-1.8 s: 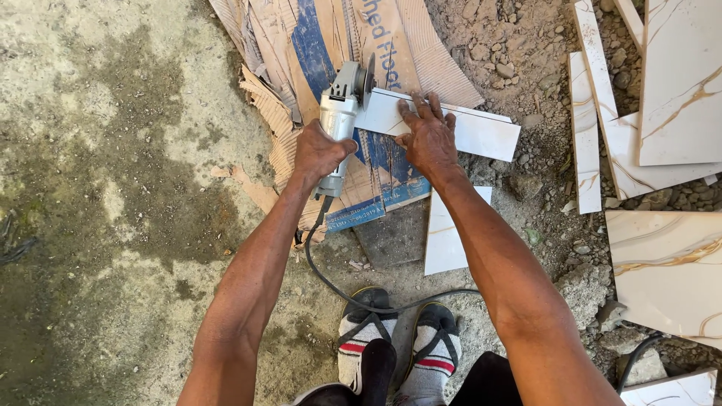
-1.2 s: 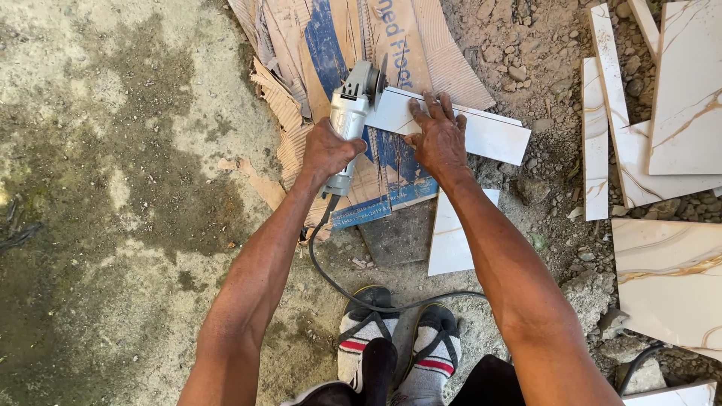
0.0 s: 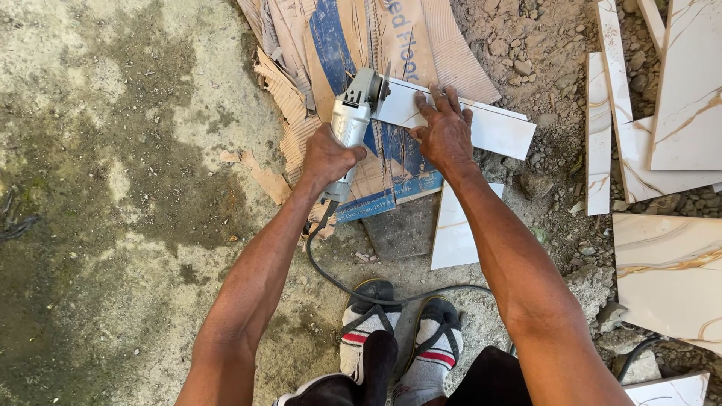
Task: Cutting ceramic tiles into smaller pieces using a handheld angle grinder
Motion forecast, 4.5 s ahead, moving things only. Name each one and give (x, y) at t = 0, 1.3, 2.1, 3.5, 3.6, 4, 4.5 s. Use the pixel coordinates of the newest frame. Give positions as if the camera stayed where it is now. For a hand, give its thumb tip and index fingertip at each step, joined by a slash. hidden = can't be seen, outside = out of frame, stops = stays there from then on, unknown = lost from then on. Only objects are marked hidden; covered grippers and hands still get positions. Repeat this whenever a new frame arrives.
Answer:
silver angle grinder: (351, 126) (353, 122) (352, 130) (351, 137) (349, 138) stops
left hand: (362, 151)/(344, 136) (371, 148)/(348, 135) (363, 156)/(348, 143) (360, 163)/(348, 151) (358, 163)/(347, 151) (357, 163)/(344, 150) (355, 169)/(342, 153)
right hand: (410, 131)/(416, 94) (412, 134)/(416, 100) (414, 142)/(417, 108) stops

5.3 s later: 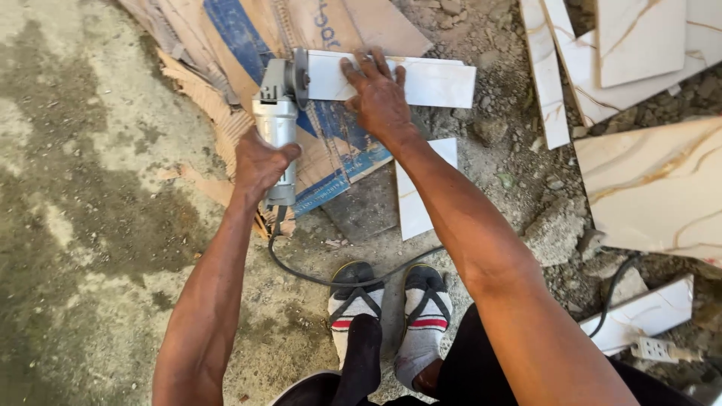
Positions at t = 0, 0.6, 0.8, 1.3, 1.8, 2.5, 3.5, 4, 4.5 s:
silver angle grinder: (276, 124) (263, 131) (250, 149) (227, 141) (237, 143) (240, 159) (182, 180) (191, 175) (208, 173)
long white marbled tile piece: (390, 80) (390, 80) (390, 80) (429, 36) (601, 39) (563, 77) stops
short wide white tile with gold vein: (420, 194) (420, 194) (420, 194) (420, 194) (420, 194) (420, 194) (420, 194) (420, 194) (388, 178)
small white tile offcut: hidden (297, 65) (297, 65) (297, 65) (297, 65) (297, 65) (294, 56) (454, 119) (442, 79)
long thin tile sliver: hidden hidden hidden hidden (456, 35) (400, 27) outside stops
left hand: (298, 153)/(282, 134) (284, 163)/(263, 132) (267, 181)/(253, 150) (253, 171)/(235, 147) (258, 171)/(246, 154) (273, 182)/(252, 166) (231, 195)/(199, 186) (229, 199)/(205, 184) (245, 199)/(224, 183)
right hand: (353, 100)/(345, 60) (346, 100)/(364, 54) (440, 82)/(455, 42) (478, 91)/(493, 12) (557, 121)/(611, 104) (427, 60)/(439, 29) (319, 47)/(301, 44) (472, 115)/(473, 108) (429, 133)/(430, 123)

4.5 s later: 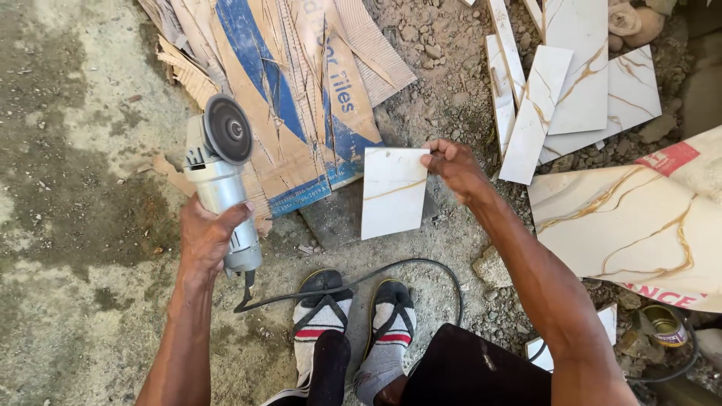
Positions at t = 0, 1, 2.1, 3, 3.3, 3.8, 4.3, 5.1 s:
silver angle grinder: (221, 184) (227, 192) (261, 170) (288, 156) stops
short wide white tile with gold vein: (394, 192) (318, 142) (307, 162) (318, 167) stops
small white tile offcut: (443, 106) (422, 21) (422, 21) hidden hidden hidden hidden hidden
thin pointed tile sliver: (370, 63) (363, 88) (391, 89) stops
left hand: (257, 210)/(234, 195) (259, 215)/(238, 198) (290, 196)/(252, 173) (307, 175)/(288, 165) (306, 177)/(287, 169) stops
right hand: (422, 157)/(422, 149) (374, 111)/(388, 92) (329, 202)/(340, 142) (328, 192)/(339, 140) stops

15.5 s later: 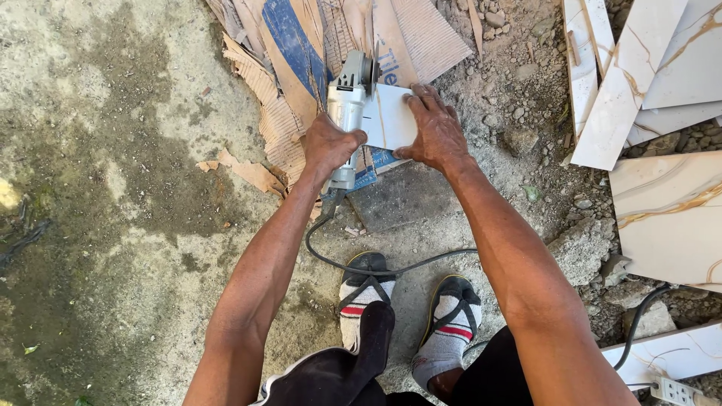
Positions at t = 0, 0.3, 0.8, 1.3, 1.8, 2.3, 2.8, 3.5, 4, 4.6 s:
silver angle grinder: (346, 114) (346, 117) (343, 119) (341, 123) (341, 125) (341, 130) (341, 138) (338, 149) (337, 155) (336, 162)
left hand: (366, 138)/(341, 127) (365, 140)/(340, 127) (363, 144)/(338, 129) (360, 146)/(336, 133) (359, 148)/(336, 135) (356, 152)/(334, 140) (355, 160)/(335, 147) (349, 170)/(332, 156) (350, 177)/(331, 162) (350, 186)/(333, 169)

